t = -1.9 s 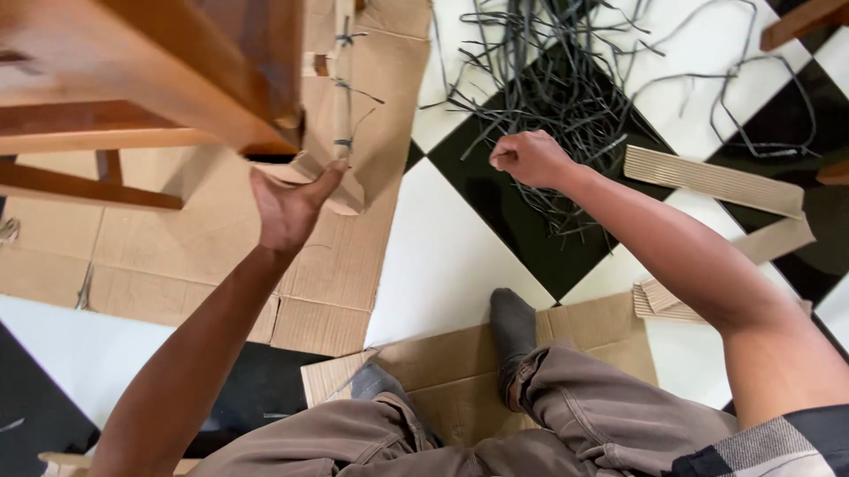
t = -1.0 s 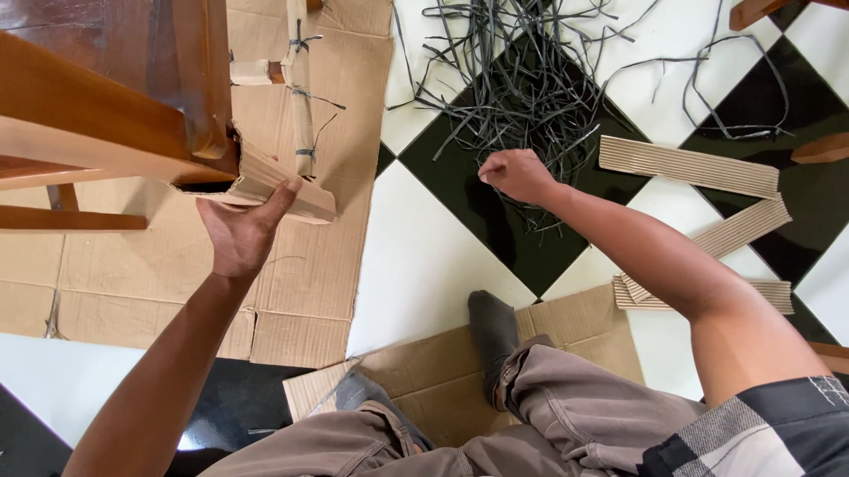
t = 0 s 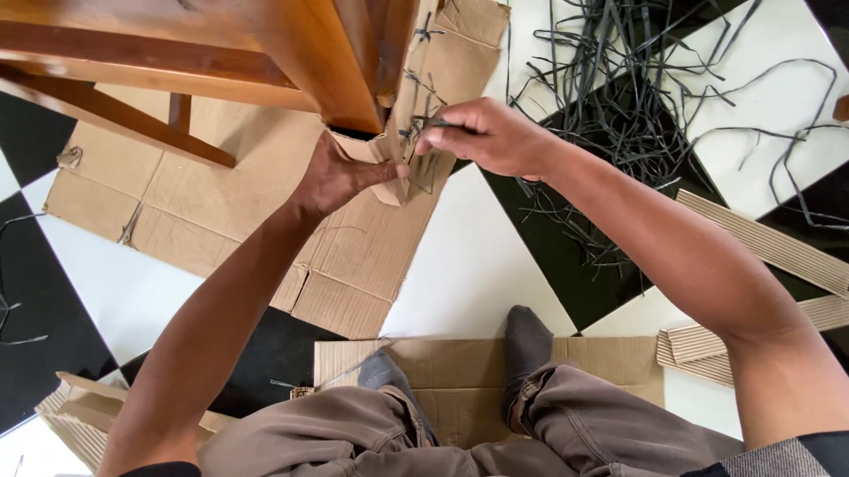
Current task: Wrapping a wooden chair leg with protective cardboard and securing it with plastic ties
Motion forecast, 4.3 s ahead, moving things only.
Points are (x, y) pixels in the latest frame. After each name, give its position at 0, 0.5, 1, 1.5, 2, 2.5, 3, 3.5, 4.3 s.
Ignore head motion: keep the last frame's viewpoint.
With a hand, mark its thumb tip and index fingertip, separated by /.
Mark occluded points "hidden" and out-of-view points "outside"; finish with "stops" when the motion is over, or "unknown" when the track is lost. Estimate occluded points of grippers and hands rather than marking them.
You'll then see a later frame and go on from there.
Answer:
black plastic tie: (427, 129) (410, 129) (411, 127) (418, 110) (441, 159) (420, 151) (418, 141) (417, 146) (407, 151)
thin black plastic tie: (424, 179) (425, 179) (434, 183) (383, 247) stops
left hand: (411, 180)/(393, 117) (398, 174)/(392, 122) (401, 179)/(392, 124) (403, 179)/(396, 125) (411, 185)/(403, 132) (414, 181)/(405, 140) (397, 175)/(369, 129) (370, 163)/(344, 160) (406, 159)/(403, 180)
right hand: (432, 136)/(425, 154) (410, 132)/(412, 139) (408, 95)/(416, 109) (449, 74)/(416, 105) (416, 158)/(409, 148) (418, 151)/(401, 143) (416, 140)/(405, 136) (412, 161)/(403, 154) (417, 148)/(410, 150)

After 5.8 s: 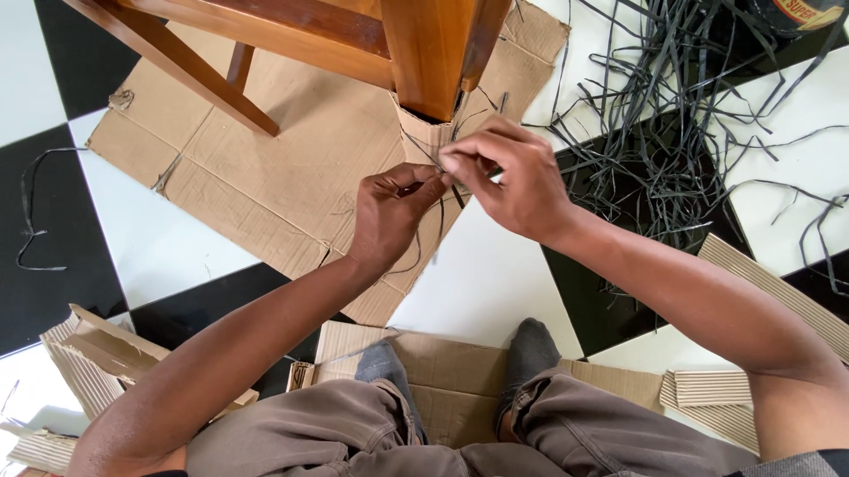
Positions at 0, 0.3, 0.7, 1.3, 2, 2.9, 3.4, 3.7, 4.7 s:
black plastic tie: (442, 170) (437, 180) (440, 176) (445, 171) (441, 165) (439, 161) (440, 161) (439, 165) (439, 151)
left hand: (447, 181)/(444, 185) (445, 185)/(449, 184) (443, 196)/(435, 174) (440, 168)/(438, 174) (440, 167)/(435, 181) (429, 170)/(430, 153) (437, 168)/(433, 166) (433, 169)/(429, 168) (407, 155)/(403, 167)
right hand: (449, 152)/(447, 160) (432, 162)/(432, 165) (439, 162)/(441, 173) (466, 186)/(475, 199) (453, 184)/(448, 178) (454, 163)/(450, 171) (459, 157)/(449, 156) (456, 167)/(447, 167) (473, 142)/(465, 143)

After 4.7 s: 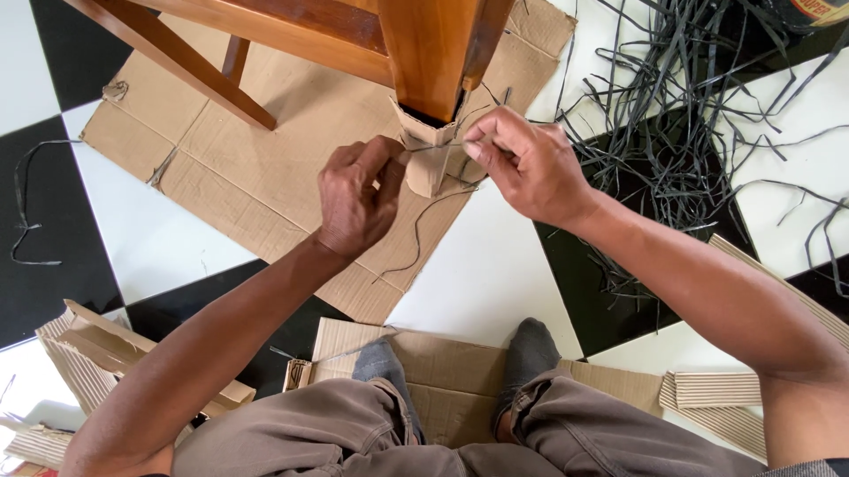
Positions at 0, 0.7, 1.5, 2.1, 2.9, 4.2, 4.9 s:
black plastic tie: (440, 147) (446, 146) (448, 147) (447, 147) (441, 145) (446, 144) (458, 152)
left hand: (407, 151)/(403, 163) (443, 182)/(442, 190) (430, 174)/(420, 183) (427, 166)/(429, 161) (425, 150)/(423, 149) (433, 165)/(438, 169) (442, 153)/(445, 153)
right hand: (474, 138)/(467, 139) (469, 131)/(466, 131) (474, 145)/(464, 151) (474, 150)/(470, 150) (476, 135)/(471, 137) (466, 135)/(460, 137) (480, 156)/(470, 153)

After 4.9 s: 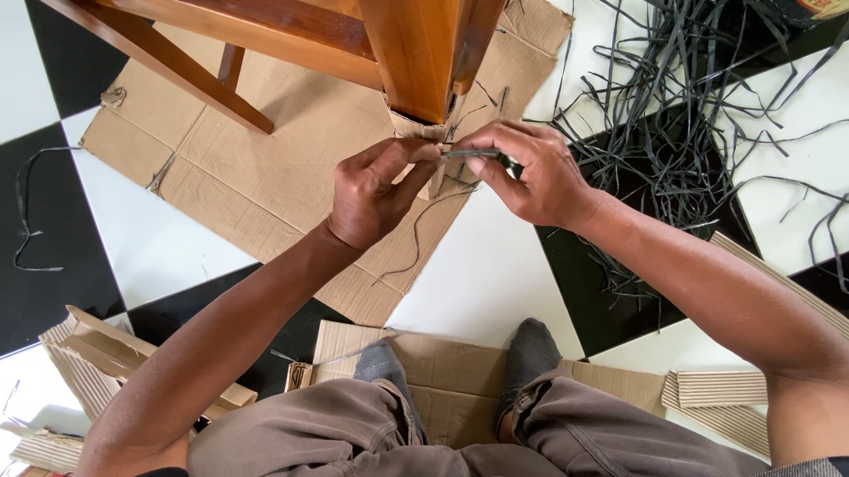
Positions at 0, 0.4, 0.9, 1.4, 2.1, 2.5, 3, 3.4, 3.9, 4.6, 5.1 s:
black plastic tie: (452, 152) (445, 151) (449, 151) (440, 152) (443, 148) (437, 151) stops
left hand: (436, 154)/(440, 154) (436, 151)/(439, 148) (437, 157)/(444, 151) (432, 156)/(438, 148) (426, 153)/(425, 142) (428, 151)/(428, 147) (430, 174)/(426, 164) (412, 155)/(408, 159) (403, 146)/(397, 150) (396, 175)/(395, 172) (412, 276)/(411, 265)
right hand: (474, 156)/(464, 153) (482, 170)/(455, 157) (462, 168)/(454, 170) (454, 162)/(441, 163) (448, 150)/(447, 146) (450, 154)/(448, 158) (440, 167)/(436, 167) (455, 160)/(452, 159) (476, 158)/(476, 156) (484, 182)/(484, 182) (470, 223)/(461, 211)

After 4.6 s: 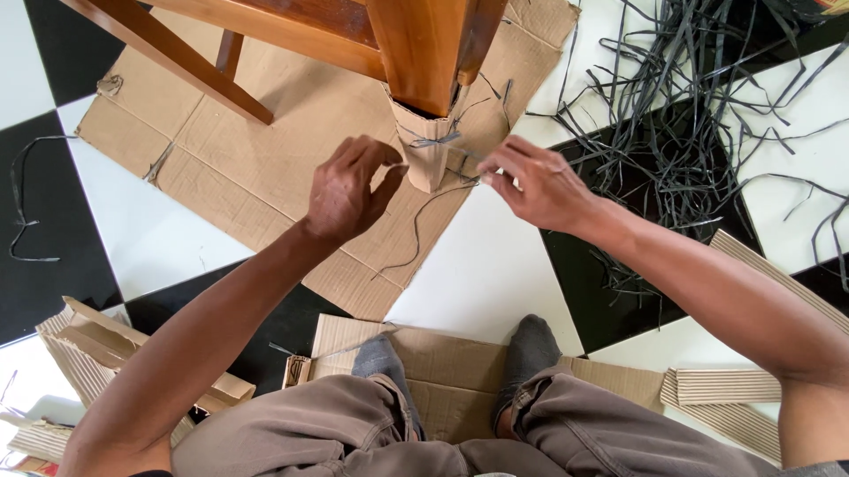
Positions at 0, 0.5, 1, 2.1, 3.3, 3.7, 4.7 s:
thin black plastic tie: (415, 223) (419, 220) (434, 218) (463, 204) (395, 143) (441, 179) (426, 188)
left hand: (398, 165)/(397, 162) (413, 269)/(412, 257) (429, 256)/(431, 240) (419, 208)/(426, 201) (387, 154)/(383, 155) (403, 181)/(400, 177) (442, 197)/(438, 196)
right hand: (487, 174)/(488, 173) (472, 215)/(462, 203) (456, 231)/(446, 225) (474, 205)/(478, 206) (469, 141)/(471, 145) (457, 182)/(456, 185) (435, 180)/(434, 179)

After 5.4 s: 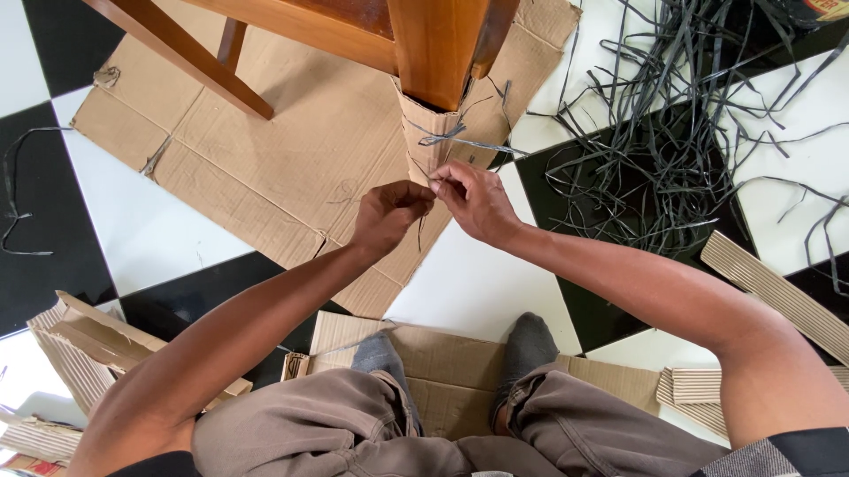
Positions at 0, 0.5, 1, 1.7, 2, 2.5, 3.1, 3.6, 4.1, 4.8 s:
thin black plastic tie: (428, 189) (428, 180) (426, 178) (431, 173) (428, 178) (426, 180) (428, 173) (434, 179) (433, 182) (433, 166)
left hand: (431, 205)/(436, 196) (421, 187)/(418, 184) (420, 186)/(424, 175) (422, 188)/(421, 179) (423, 185)/(419, 180) (416, 176)/(414, 180) (419, 169)/(424, 178) (428, 191)/(430, 168) (425, 190)/(424, 186) (411, 166)/(410, 169)
right hand: (433, 182)/(433, 187) (438, 182)/(435, 185) (433, 181)/(437, 185) (441, 175)/(442, 172) (439, 178)/(438, 180) (436, 181)/(439, 184) (436, 183)/(440, 183) (439, 183)/(440, 187) (444, 186)/(441, 179) (458, 168)/(457, 173)

